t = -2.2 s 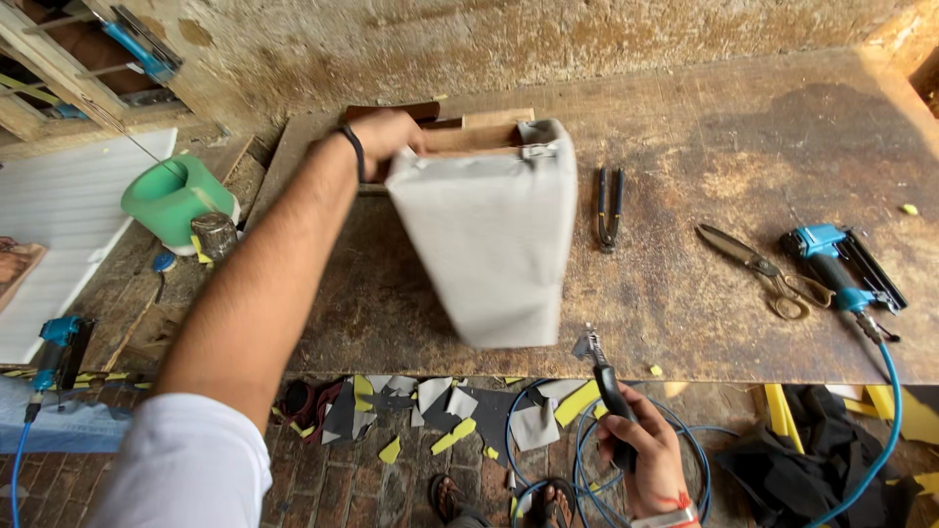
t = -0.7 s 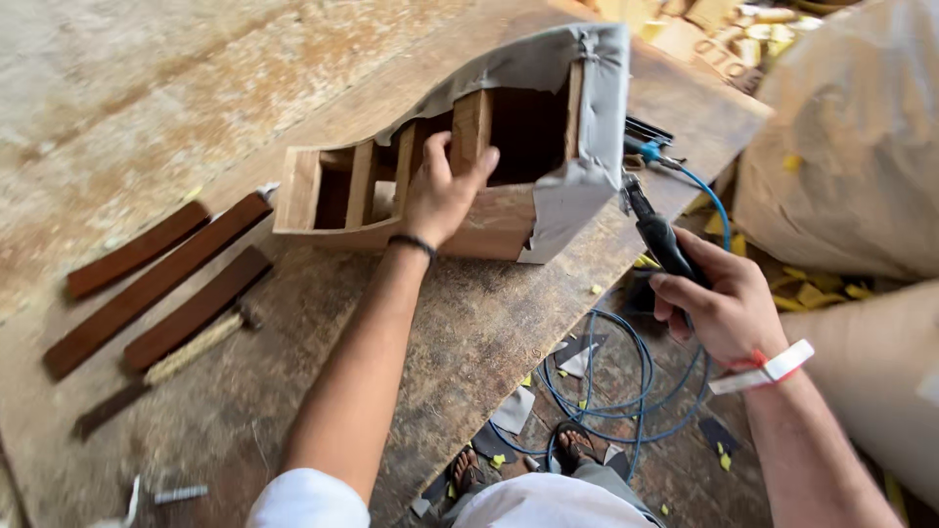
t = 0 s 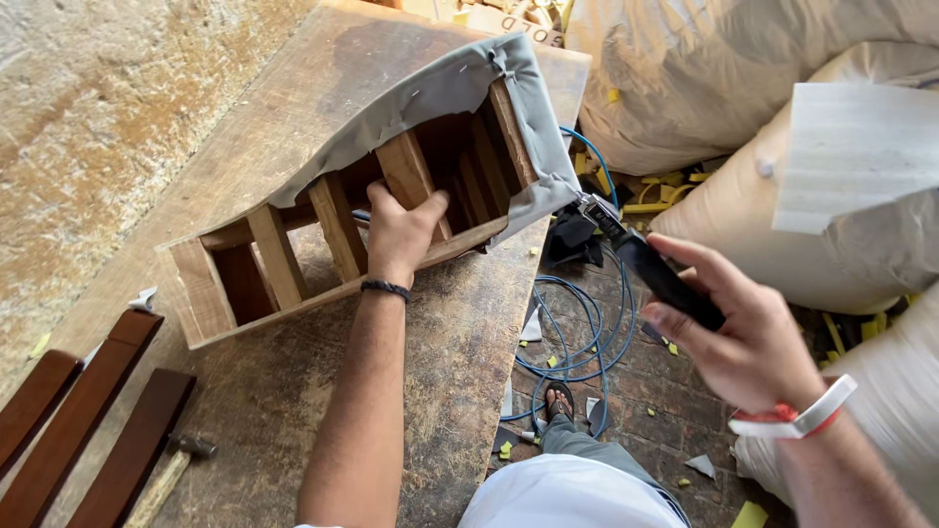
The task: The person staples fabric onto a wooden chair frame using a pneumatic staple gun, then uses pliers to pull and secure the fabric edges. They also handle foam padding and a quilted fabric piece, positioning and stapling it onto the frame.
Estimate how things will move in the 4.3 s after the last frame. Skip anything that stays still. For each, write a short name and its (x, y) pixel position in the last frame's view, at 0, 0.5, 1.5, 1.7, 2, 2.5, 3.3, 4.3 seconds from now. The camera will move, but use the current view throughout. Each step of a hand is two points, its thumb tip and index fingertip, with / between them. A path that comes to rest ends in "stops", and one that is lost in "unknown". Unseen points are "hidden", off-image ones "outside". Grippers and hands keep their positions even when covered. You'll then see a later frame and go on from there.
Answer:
black-handled staple remover: (648, 264) (680, 239) (600, 272) (631, 262) (659, 229) (623, 254) (654, 233) (649, 247)
left hand: (443, 192)/(374, 184) (461, 208)/(399, 200) (443, 200)/(387, 182) (447, 197)/(382, 179) (448, 208)/(402, 190) (443, 195)/(379, 177) (450, 219)/(401, 196) (449, 209)/(379, 187)
right hand: (650, 317)/(652, 243) (698, 270)/(674, 220) (586, 299)/(612, 256) (627, 300)/(640, 248) (672, 259)/(664, 224) (616, 283)/(628, 235) (678, 259)/(655, 226) (650, 278)/(628, 226)

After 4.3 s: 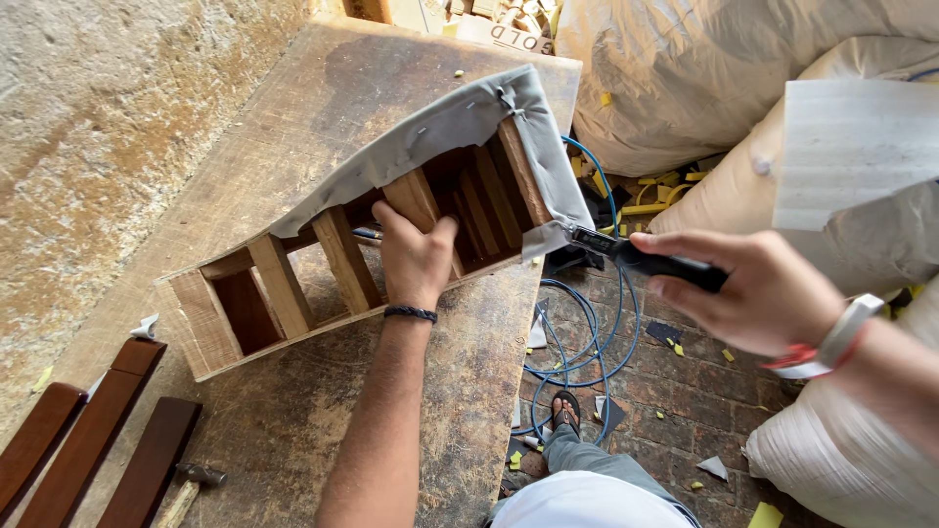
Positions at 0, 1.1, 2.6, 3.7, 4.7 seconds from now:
wooden chair frame with grey fabric: (399, 223) (395, 214) (448, 324) (464, 352) (476, 367)
black-handled staple remover: (646, 258) (623, 250) (663, 433) (690, 507) (734, 513)
left hand: (444, 224)/(373, 205) (459, 198)/(399, 192) (573, 343)/(570, 344) (595, 412)/(587, 403) (600, 430)/(590, 412)
right hand: (648, 289)/(624, 237) (624, 289)/(613, 238) (614, 485)/(684, 422) outside/(709, 487) outside/(734, 488)

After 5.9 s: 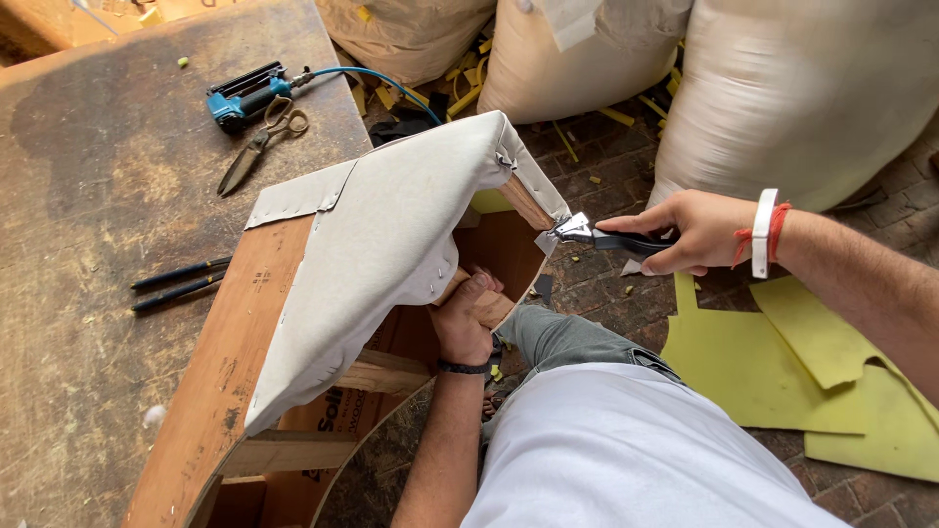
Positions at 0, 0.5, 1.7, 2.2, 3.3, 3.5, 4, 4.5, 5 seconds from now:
wooden chair frame with grey fabric: (359, 308) (351, 308) (183, 293) (154, 305) (151, 290) (152, 293) (174, 269) (194, 268) (160, 287)
black-handled staple remover: (609, 238) (571, 220) outside outside outside outside (279, 12) (395, 56) (337, 133)
left hand: (483, 277)/(477, 273) (471, 267)/(468, 265) (102, 163)/(50, 233) (145, 121)/(174, 137) (277, 112)/(263, 111) (203, 110)/(213, 114) (188, 96)/(224, 134) (210, 96)/(237, 138) (170, 120)/(197, 160)
right hand: (645, 271)/(602, 226) (624, 256)/(588, 220) outside outside outside outside (345, 38)/(279, 11) (436, 87)/(405, 57) (354, 161)/(337, 153)

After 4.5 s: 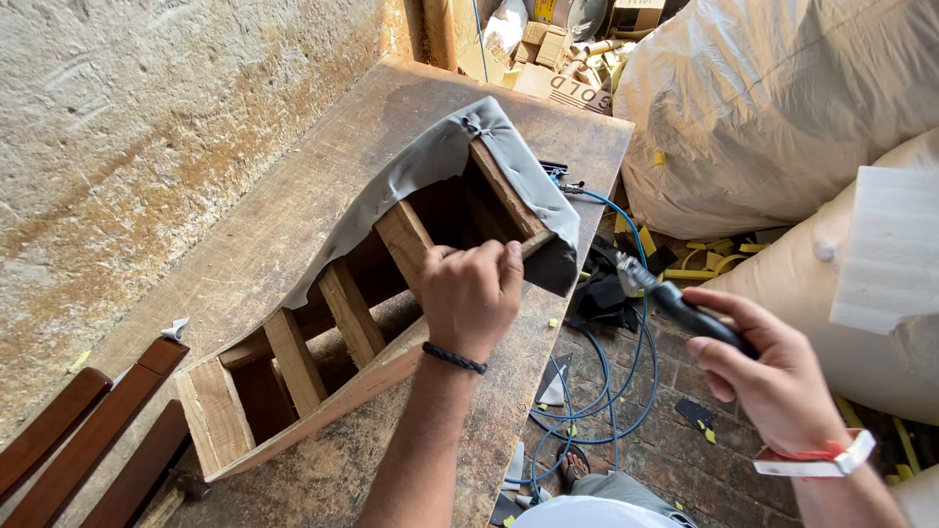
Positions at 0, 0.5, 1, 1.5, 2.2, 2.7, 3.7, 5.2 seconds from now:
wooden chair frame with grey fabric: (403, 286) (390, 268) (380, 274) stops
black-handled staple remover: (679, 305) (580, 266) (499, 245) (501, 256) stops
left hand: (516, 239)/(507, 267) (478, 232)/(470, 257) (448, 367)/(428, 358) outside outside outside outside outside
right hand: (694, 348)/(686, 299) (568, 298)/(561, 279) (506, 280)/(491, 259) (480, 340)/(467, 317) outside outside outside unknown

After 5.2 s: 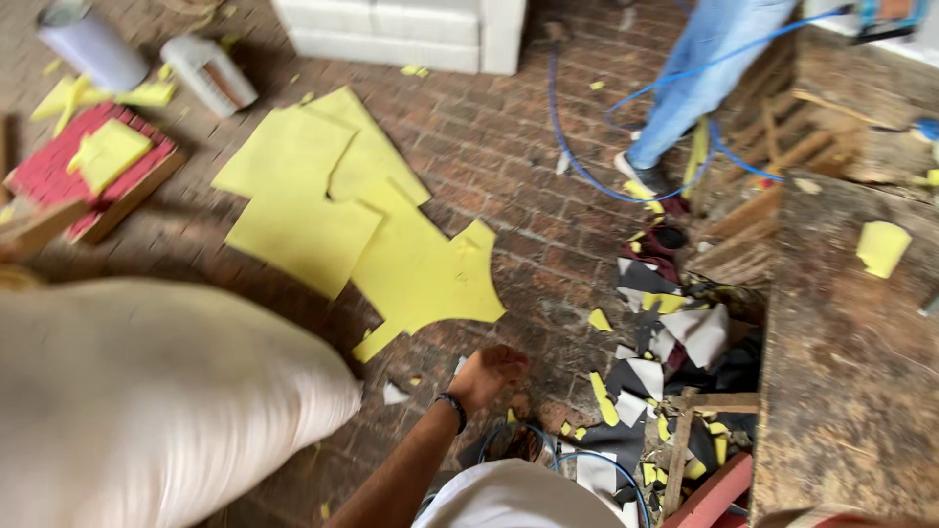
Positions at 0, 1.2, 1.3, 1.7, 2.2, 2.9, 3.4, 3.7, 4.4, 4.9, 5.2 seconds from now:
left hand: (517, 371)/(523, 367) (702, 339)/(699, 349) (714, 356)/(711, 367) (739, 464)/(734, 477) outside outside outside outside outside outside outside

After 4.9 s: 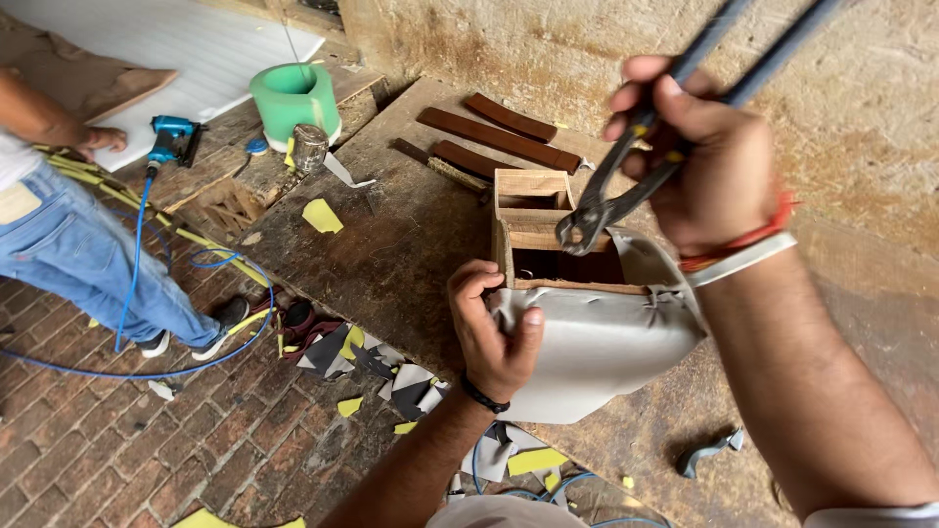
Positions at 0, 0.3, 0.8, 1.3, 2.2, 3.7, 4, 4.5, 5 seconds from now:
wooden chair frame with grey fabric: (580, 293) (575, 306) (567, 312) (564, 300) (584, 311) (588, 312) (579, 320) (567, 318) (565, 311)
long-handled pincer pliers: (675, 125) (595, 160) (600, 168) (741, 279) (630, 167) (804, 280) (635, 195) (629, 192) (740, 295)
left hand: (534, 311)/(497, 276) (512, 319)/(506, 300) (521, 312)/(512, 304) (524, 302)/(512, 303) (524, 309)/(518, 307) (543, 297)/(533, 299) (541, 292)/(534, 294) (534, 293)/(523, 295) (551, 312)/(536, 303)
right hand: (675, 92)/(643, 69) (592, 114)/(569, 111) (590, 114)/(565, 141) (762, 260)/(703, 254) (672, 103)/(596, 115) (909, 300)/(834, 183) (678, 169)/(627, 102) (611, 192)/(581, 212) (797, 295)/(737, 240)

